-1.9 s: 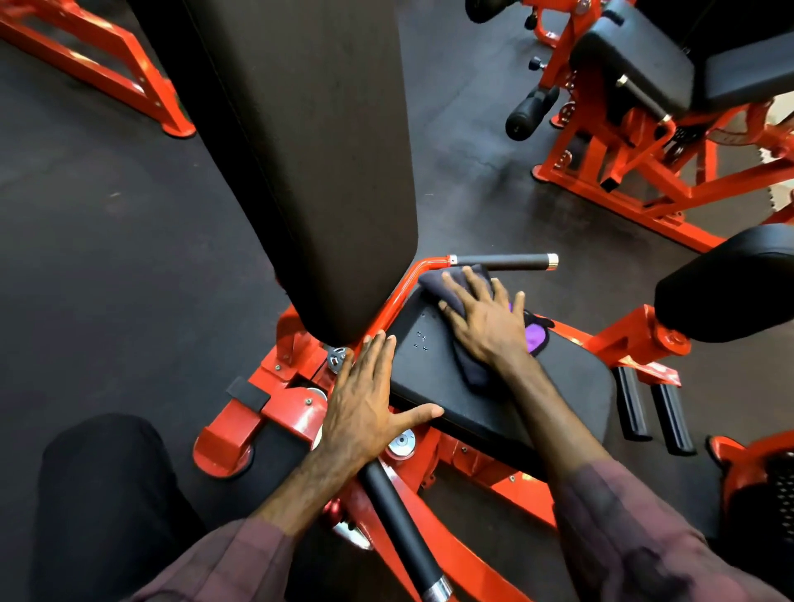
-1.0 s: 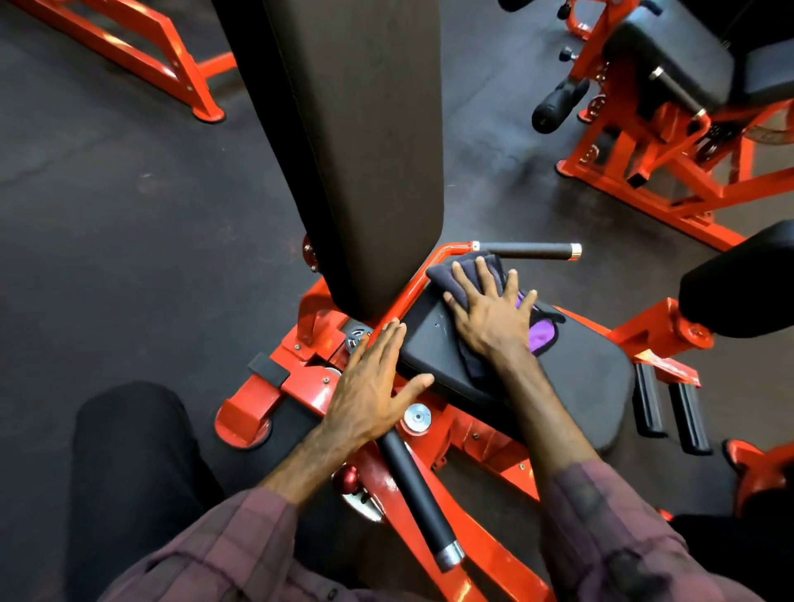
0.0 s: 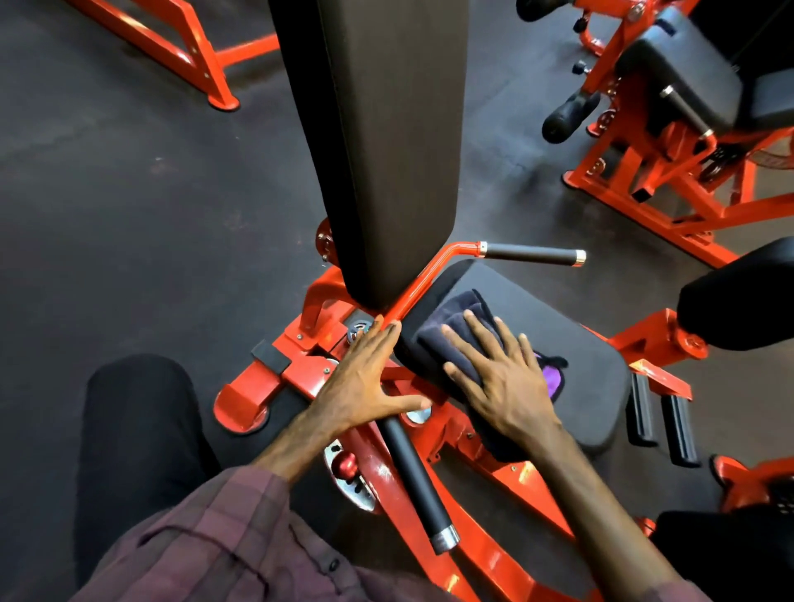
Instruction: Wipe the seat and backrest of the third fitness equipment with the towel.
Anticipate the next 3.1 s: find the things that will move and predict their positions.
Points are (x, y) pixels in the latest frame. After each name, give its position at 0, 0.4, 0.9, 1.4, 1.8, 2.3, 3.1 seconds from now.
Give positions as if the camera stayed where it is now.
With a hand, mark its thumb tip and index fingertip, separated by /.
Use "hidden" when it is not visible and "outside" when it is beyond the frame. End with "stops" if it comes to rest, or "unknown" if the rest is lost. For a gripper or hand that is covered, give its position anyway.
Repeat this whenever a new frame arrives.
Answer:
dark navy and purple towel: (481, 359) (457, 351) (454, 322) (471, 307) (482, 295) (547, 327) (599, 379)
left hand: (426, 400)/(391, 323) (411, 397)/(374, 333) (398, 390)/(375, 343) (390, 392)/(378, 339) (411, 383)/(405, 330) (440, 371)/(413, 320) (440, 372)/(415, 322)
right hand: (454, 360)/(455, 323) (423, 346)/(422, 313) (413, 304)/(415, 292) (432, 291)/(433, 281) (451, 270)/(457, 266) (534, 281)/(536, 288) (620, 335)/(623, 352)

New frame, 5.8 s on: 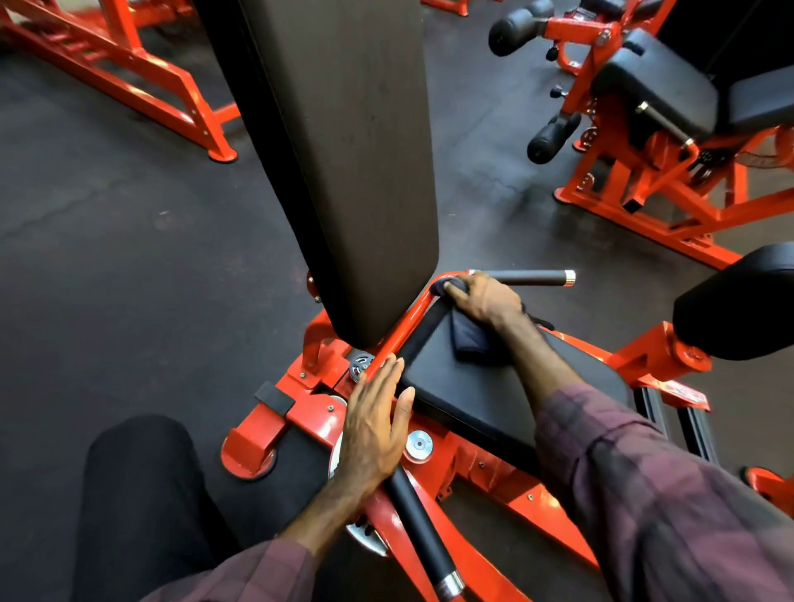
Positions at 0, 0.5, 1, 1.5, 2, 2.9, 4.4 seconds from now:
dark navy and purple towel: (474, 323) (518, 338) outside outside outside outside outside
left hand: (404, 388)/(398, 358) (411, 373)/(404, 341) outside unknown
right hand: (445, 283)/(456, 289) (509, 281)/(513, 286) outside unknown

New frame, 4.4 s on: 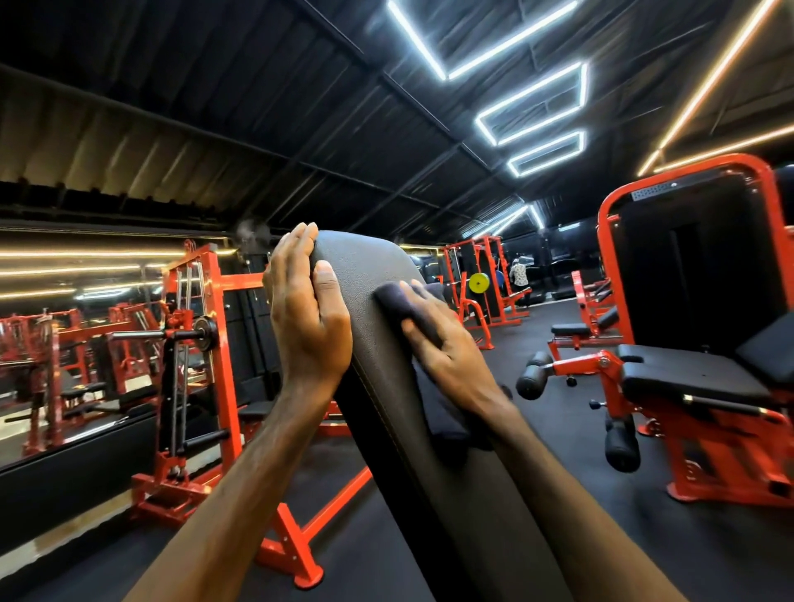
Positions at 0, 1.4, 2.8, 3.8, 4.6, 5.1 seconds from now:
dark navy and purple towel: (434, 365) (476, 491) (469, 409) (512, 466) (515, 497) (494, 510)
left hand: (319, 267)/(309, 228) (330, 288)/(299, 245) (357, 334)/(315, 290) (374, 368)/(330, 325) stops
right hand: (407, 334)/(402, 296) (444, 432)/(431, 384) (445, 378)/(438, 343) (485, 417)/(477, 381) (485, 453)/(477, 408) (465, 473)/(453, 419)

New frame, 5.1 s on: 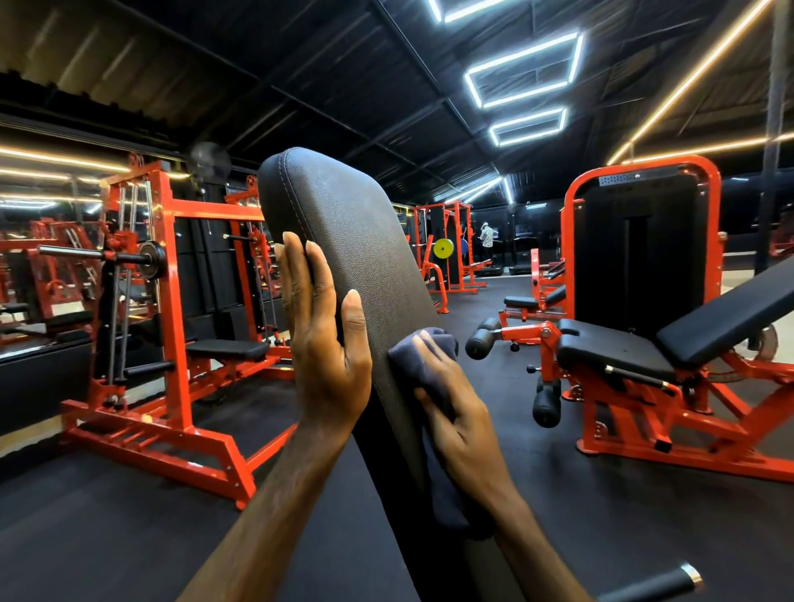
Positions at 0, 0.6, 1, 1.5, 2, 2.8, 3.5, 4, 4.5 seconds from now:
dark navy and purple towel: (440, 428) (454, 488) (464, 510) (472, 480) (461, 422) (474, 436) (501, 512) (495, 519) (471, 538)
left hand: (347, 293)/(309, 250) (358, 315)/(319, 272) (374, 353)/(335, 309) (372, 354)/(335, 312) (370, 355)/(334, 315) (371, 354)/(333, 315) (398, 417)/(359, 374) stops
right hand: (418, 397)/(415, 349) (446, 479)/(434, 416) (458, 502)/(444, 435) (452, 438)/(451, 392) (446, 390)/(446, 353) (463, 397)/(463, 363) (486, 476)/(486, 430) (476, 480)/(478, 434) (459, 520)/(456, 459)

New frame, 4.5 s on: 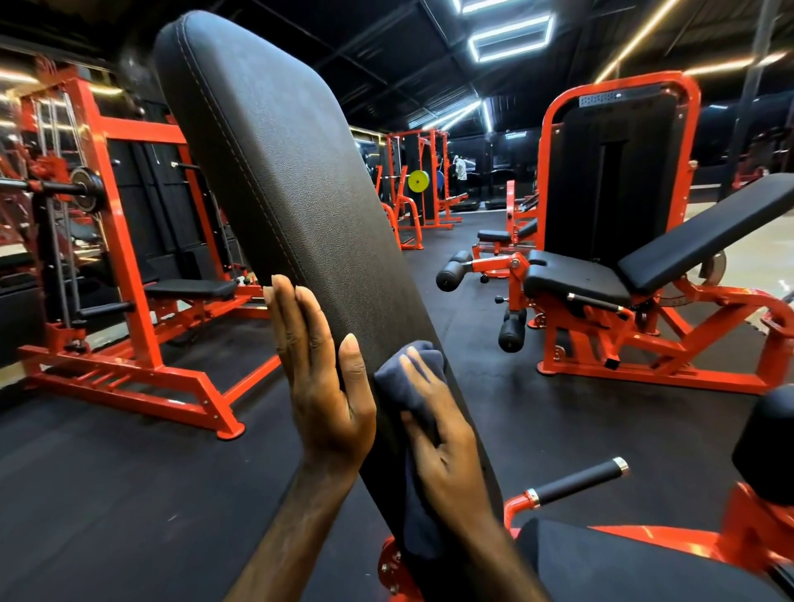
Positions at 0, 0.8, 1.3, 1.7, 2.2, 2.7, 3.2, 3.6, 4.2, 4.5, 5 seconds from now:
dark navy and purple towel: (419, 443) (427, 481) (446, 506) (448, 510) (457, 519) (457, 458) (452, 426) (462, 423) (483, 492) (479, 484) (492, 543)
left hand: (342, 337)/(300, 292) (352, 349)/(308, 309) (367, 367)/(319, 327) (368, 369)/(320, 331) (371, 370)/(321, 330) (378, 380)/(327, 343) (386, 397)/(338, 364) (386, 406)/(341, 372) (401, 428)/(356, 395) stops
right hand: (410, 429)/(407, 374) (418, 460)/(416, 406) (432, 505)/(430, 441) (436, 500)/(433, 440) (443, 476)/(443, 425) (444, 421)/(446, 383) (441, 403)/(444, 365) (451, 398)/(454, 365) (471, 460)/(472, 423) (465, 454)/(468, 418) (477, 497)/(478, 458)

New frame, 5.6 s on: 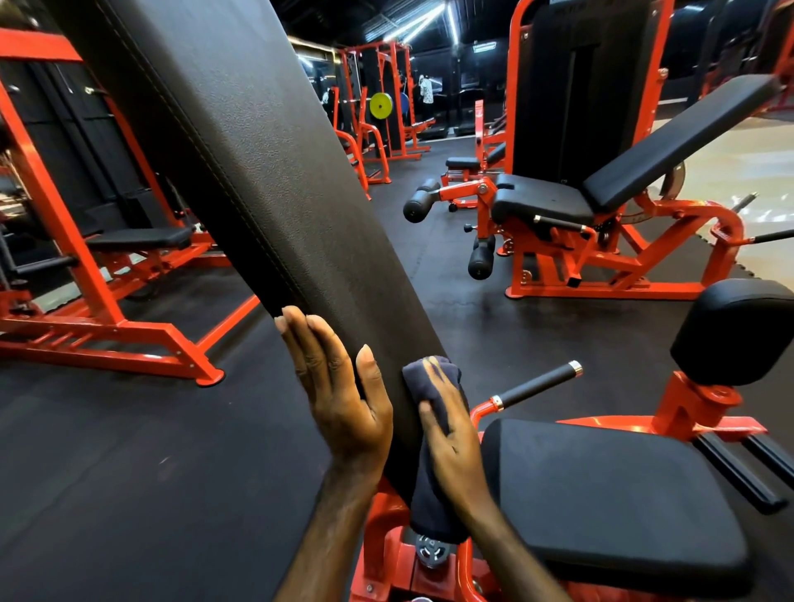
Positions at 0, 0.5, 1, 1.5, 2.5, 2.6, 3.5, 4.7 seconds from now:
dark navy and purple towel: (435, 446) (432, 487) (448, 512) (461, 477) (456, 399) (456, 407) (473, 466) (429, 331)
left hand: (360, 344)/(310, 317) (379, 369)/(327, 344) (379, 371)/(328, 346) (377, 370)/(328, 346) (373, 374)/(324, 351) (375, 374)/(326, 350) (373, 374)/(325, 351) (241, 154)/(158, 68)
right hand: (423, 416)/(427, 374) (424, 481)/(429, 428) (444, 492)/(448, 446) (453, 425)/(458, 393) (443, 370)/(446, 347) (446, 377)/(447, 352) (469, 434)/(471, 429) (417, 280)/(408, 288)

